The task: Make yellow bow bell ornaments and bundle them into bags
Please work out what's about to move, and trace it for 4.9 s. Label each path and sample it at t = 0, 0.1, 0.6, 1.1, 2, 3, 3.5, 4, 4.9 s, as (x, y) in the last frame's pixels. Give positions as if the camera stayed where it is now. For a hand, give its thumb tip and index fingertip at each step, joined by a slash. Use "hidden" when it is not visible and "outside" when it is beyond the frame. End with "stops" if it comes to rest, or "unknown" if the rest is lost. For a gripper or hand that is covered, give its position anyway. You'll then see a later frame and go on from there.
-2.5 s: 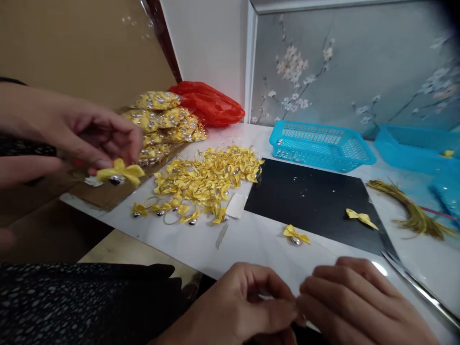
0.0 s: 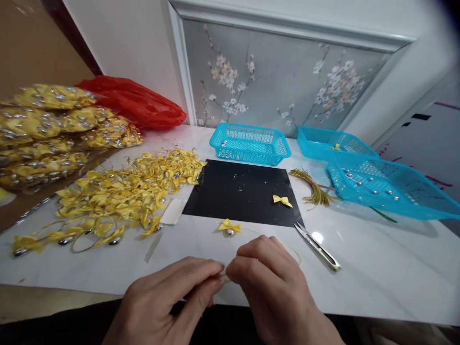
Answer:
yellow bow with silver bell: (229, 227) (229, 227) (229, 227) (227, 231) (226, 258) (211, 247) (210, 245) (200, 258) (198, 257)
gold cord loop: (224, 277) (225, 277) (218, 268) (209, 250) (215, 285) (202, 265) (203, 266) (197, 277) (190, 279)
needle with thread: hidden hidden hidden hidden hidden (355, 218) (346, 235) (291, 218) (201, 191)
left hand: (213, 279)/(227, 279) (213, 277)/(226, 273) (218, 252)/(222, 265) (212, 236)/(214, 246) (215, 259)/(213, 281) (205, 248)/(206, 260) (203, 249)/(208, 257) (197, 258)/(199, 278) (194, 256)/(195, 263)
right hand: (243, 268)/(229, 279) (245, 266)/(230, 277) (251, 239)/(241, 243) (243, 228)/(237, 234) (235, 248)/(231, 247) (362, 218)/(363, 219) (377, 199)/(380, 228) (254, 258)/(275, 234) (227, 207)/(200, 220)

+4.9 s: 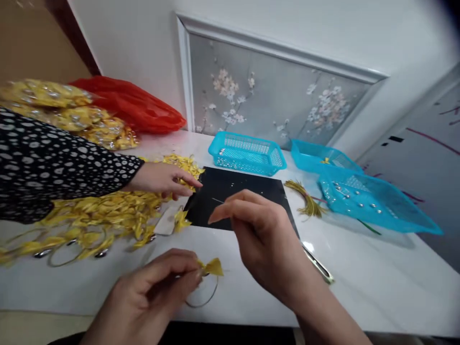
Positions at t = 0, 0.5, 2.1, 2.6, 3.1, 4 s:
yellow bow with silver bell: (210, 268) (231, 270) (234, 275) (231, 271) (227, 273) (225, 269)
gold cord loop: (201, 291) (227, 303) (227, 309) (225, 303) (224, 299) (223, 293)
needle with thread: (218, 200) hidden hidden (253, 269) (238, 282) hidden
left hand: (205, 267)/(205, 274) (218, 282)/(221, 299) (223, 281)/(228, 304) (217, 282)/(221, 299) unknown
right hand: (242, 218)/(217, 229) (238, 262)/(236, 278) (259, 271)/(244, 281) (263, 272)/(257, 290) (252, 283)/(242, 296) (240, 282)/(227, 286)

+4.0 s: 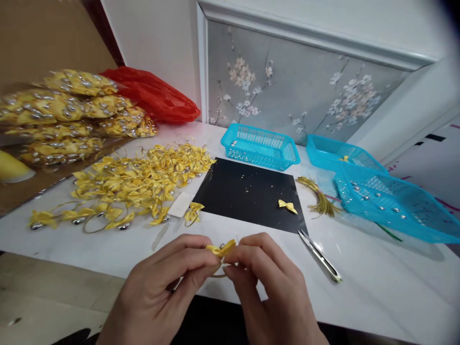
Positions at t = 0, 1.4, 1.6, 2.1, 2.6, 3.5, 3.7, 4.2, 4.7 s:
yellow bow with silver bell: (221, 250) (222, 256) (222, 256) (223, 251) (220, 250) (220, 249) (219, 252) (218, 249) (212, 240)
gold cord loop: (218, 271) (224, 274) (226, 271) (225, 272) (224, 271) (212, 275) (215, 280) (214, 276) (206, 266)
needle with thread: hidden hidden hidden hidden hidden (241, 251) (237, 252) (227, 255) (216, 257)
left hand: (202, 262)/(215, 268) (214, 271)/(216, 273) (212, 268)/(218, 269) (215, 260)/(217, 266) (222, 256)/(214, 243) (221, 251)/(208, 240) (222, 254)/(210, 249) (212, 254)/(208, 253) (212, 242)/(201, 240)
right hand: (235, 263)/(222, 265) (243, 264)/(227, 275) (244, 266)/(229, 274) (246, 262)/(231, 275) (245, 257)/(226, 270) (253, 254)/(236, 259) (243, 255)/(230, 260) (234, 257)/(224, 272) (230, 264)/(217, 270)

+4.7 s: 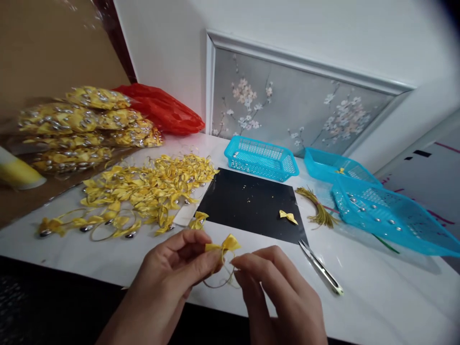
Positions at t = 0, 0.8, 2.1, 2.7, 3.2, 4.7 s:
yellow bow with silver bell: (224, 246) (225, 250) (230, 253) (231, 255) (231, 257) (232, 259)
gold cord loop: (218, 271) (226, 268) (229, 269) (228, 271) (231, 273) (230, 278)
needle with thread: (228, 263) (235, 255) hidden hidden hidden hidden
left hand: (224, 248)/(213, 247) (220, 256)/(209, 242) (220, 263)/(212, 246) (226, 263)/(218, 249) (229, 263)/(220, 253) (236, 265)/(226, 265)
right hand: (241, 269)/(230, 274) (248, 265)/(237, 265) (255, 260)/(242, 267) (252, 259)/(241, 268) (255, 262)/(242, 268) (250, 265)/(244, 266)

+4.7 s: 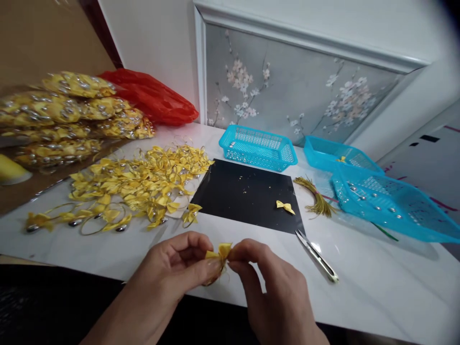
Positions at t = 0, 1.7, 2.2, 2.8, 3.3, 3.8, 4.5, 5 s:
yellow bow with silver bell: (219, 254) (198, 237) (201, 238) (201, 236) (203, 236) (203, 237) (204, 239) (203, 242)
gold cord loop: (216, 273) (202, 260) (207, 257) (207, 255) (211, 248) (210, 248) (207, 256) (206, 258)
left hand: (223, 260)/(213, 259) (199, 245)/(187, 243) (199, 245)/(194, 245) (196, 248)/(194, 247) (191, 251)/(191, 245) (194, 255)/(195, 248) (198, 248)/(194, 246) (200, 248)/(192, 248)
right hand: (238, 259)/(231, 260) (248, 276)/(226, 288) (235, 244)/(219, 250) (229, 251)/(217, 261) (220, 253)/(209, 261) (220, 252)/(208, 260) (220, 248)/(206, 257) (218, 253)/(206, 264)

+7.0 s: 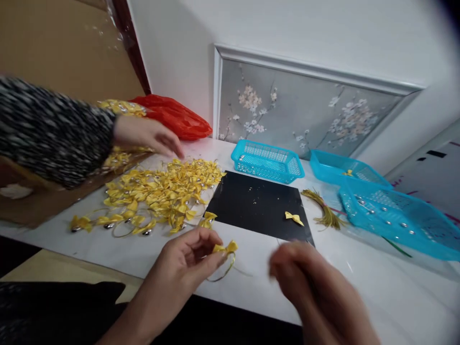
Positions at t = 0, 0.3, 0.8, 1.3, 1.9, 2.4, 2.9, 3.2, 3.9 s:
yellow bow with silver bell: (226, 249) (232, 258) (239, 262) (242, 263) (240, 256) (239, 249) stops
gold cord loop: (221, 267) (233, 273) (236, 275) (240, 279) (228, 272) (229, 264) stops
left hand: (230, 248)/(224, 248) (233, 254)/(232, 252) (235, 260)/(241, 267) (239, 263)/(242, 271) (235, 256)/(237, 265) (234, 255)/(235, 255) (232, 252)/(234, 251) (232, 252)/(232, 256) (236, 257)/(236, 260)
right hand: (277, 269)/(264, 268) (240, 260)/(239, 271) (245, 261)/(246, 278) (244, 261)/(246, 278) (256, 271)/(240, 276) (257, 274)/(246, 279) (253, 269)/(240, 284) (254, 268)/(240, 273) (253, 266)/(237, 271)

